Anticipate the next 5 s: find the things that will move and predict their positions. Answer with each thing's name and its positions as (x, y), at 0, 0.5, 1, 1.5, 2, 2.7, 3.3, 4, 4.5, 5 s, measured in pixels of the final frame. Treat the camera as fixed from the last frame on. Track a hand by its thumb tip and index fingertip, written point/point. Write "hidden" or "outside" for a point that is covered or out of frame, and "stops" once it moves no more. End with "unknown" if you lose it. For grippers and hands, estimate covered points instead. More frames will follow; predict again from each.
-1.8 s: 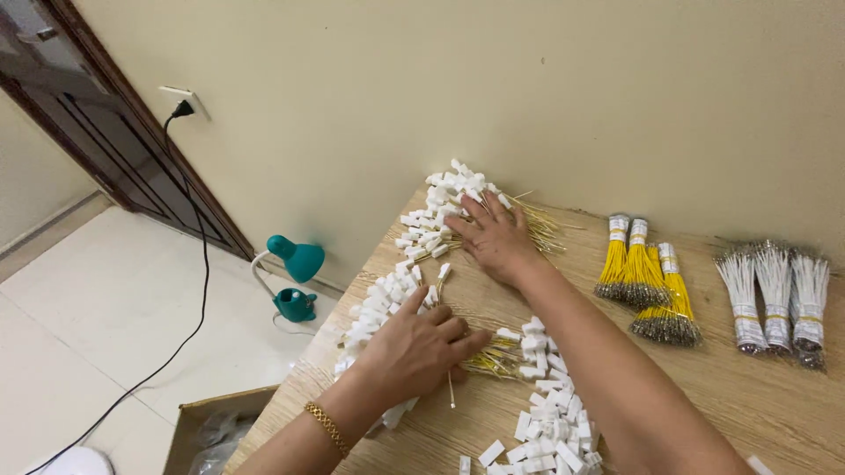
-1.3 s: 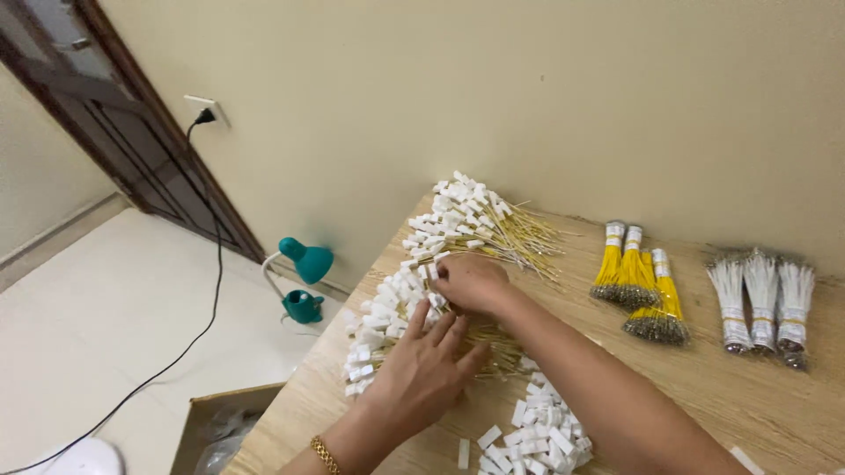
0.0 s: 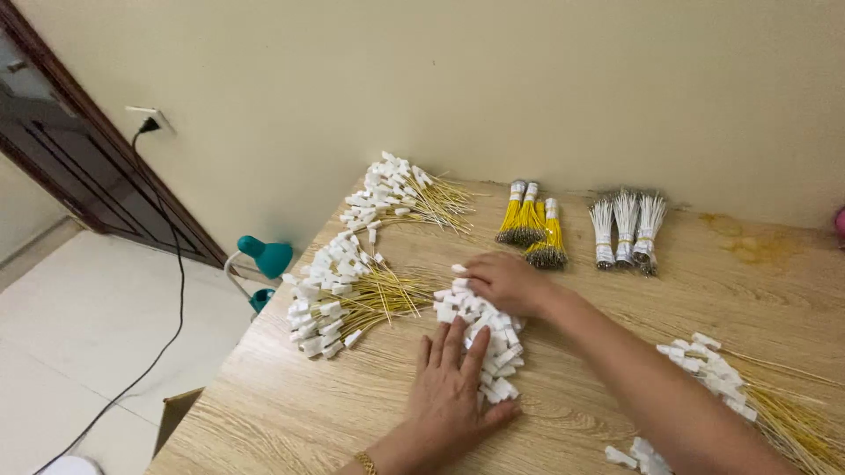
pile of loose white connectors: (482, 336) (510, 350) (516, 345) (526, 327) (543, 333) stops
large pile of yellow wires with white connectors: (733, 402) (733, 402) (733, 402) (733, 402) (733, 402) (733, 402) outside outside outside outside
left hand: (519, 409)/(480, 330) (519, 398)/(466, 320) (521, 395)/(471, 318) (537, 379)/(491, 309) (595, 414)/(616, 383) (785, 356)/(775, 355) outside/(660, 431) outside outside outside
right hand: (469, 284)/(463, 273) (459, 289)/(457, 281) (462, 303)/(454, 287) (546, 291)/(536, 278) (759, 363)/(747, 346) outside outside/(776, 384) outside/(749, 376) outside/(721, 472) outside

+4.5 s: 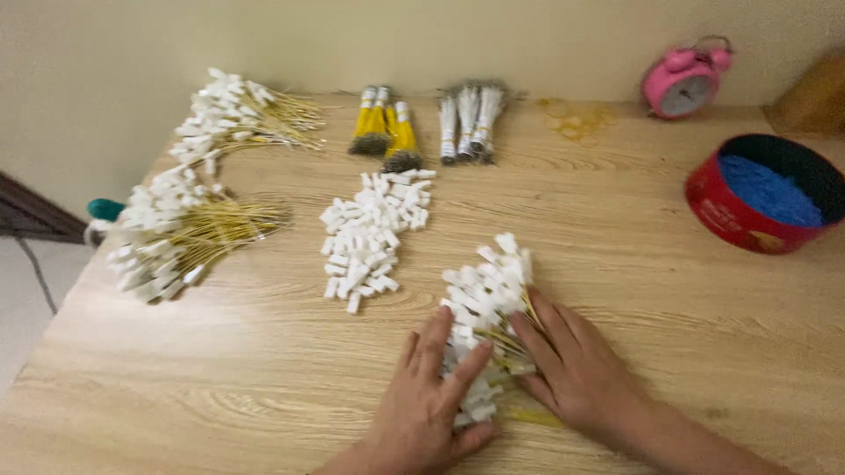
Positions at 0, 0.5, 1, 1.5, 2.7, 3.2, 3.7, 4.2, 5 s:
pile of loose white connectors: (372, 231) (372, 231) (372, 231) (372, 231) (372, 231) (372, 207) (376, 206) (387, 246) (400, 270)
large pile of yellow wires with white connectors: (495, 336) (398, 380) (203, 343) (190, 322) (154, 327) (131, 334) (107, 340) (150, 301) (150, 301)
left hand: (492, 427)/(486, 341) (355, 451)/(370, 429) (177, 427)/(139, 350) (151, 404)/(133, 328) (257, 392)/(235, 316) (239, 393)/(213, 322) (213, 415)/(202, 328) (383, 190)/(367, 155) (388, 179)/(386, 160)
right hand: (520, 386)/(514, 314) (423, 455)/(412, 399) (215, 384)/(175, 331) (191, 367)/(177, 310) (272, 247)/(247, 233) (321, 257)/(292, 239) (344, 275)/(330, 249) (407, 187)/(404, 175) (482, 136)/(500, 133)

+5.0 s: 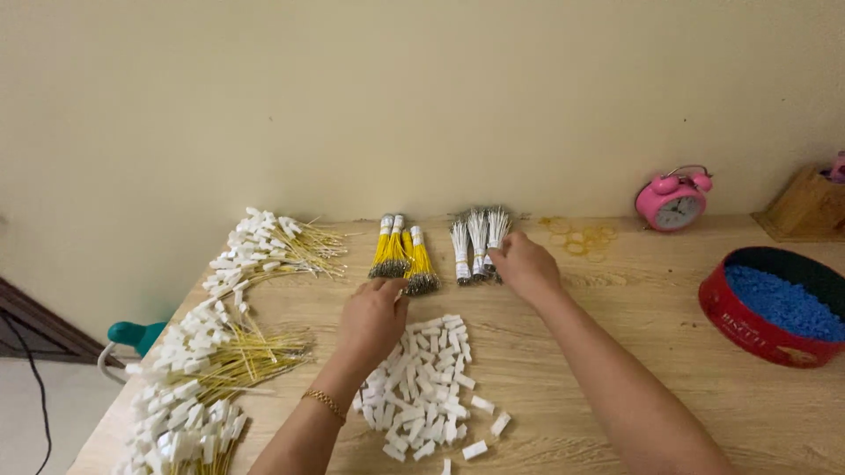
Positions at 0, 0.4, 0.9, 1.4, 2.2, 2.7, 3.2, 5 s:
bundle of white wires: (496, 240) (498, 241) (508, 298) (529, 212) (482, 214) (448, 211) (324, 246) (539, 286)
bundle of white wires: hidden (495, 263) (495, 263) (495, 263) (495, 263) (494, 272) (495, 259) (508, 249)
bundle of white wires: (461, 249) (461, 249) (461, 249) (461, 249) (461, 249) (461, 249) (447, 263) (473, 255)
left hand: (406, 299)/(404, 280) (435, 291)/(430, 278) (475, 317)/(493, 252) (451, 310)/(439, 259) (486, 253)/(452, 195) (460, 209)/(460, 206) (333, 229)/(320, 219) (528, 320)/(552, 288)
right hand: (491, 251)/(507, 247) (496, 249)/(496, 258) (525, 297)/(516, 297) (550, 224)/(552, 211) (494, 207)/(485, 189) (475, 284)/(488, 264) (440, 271)/(491, 236) unknown

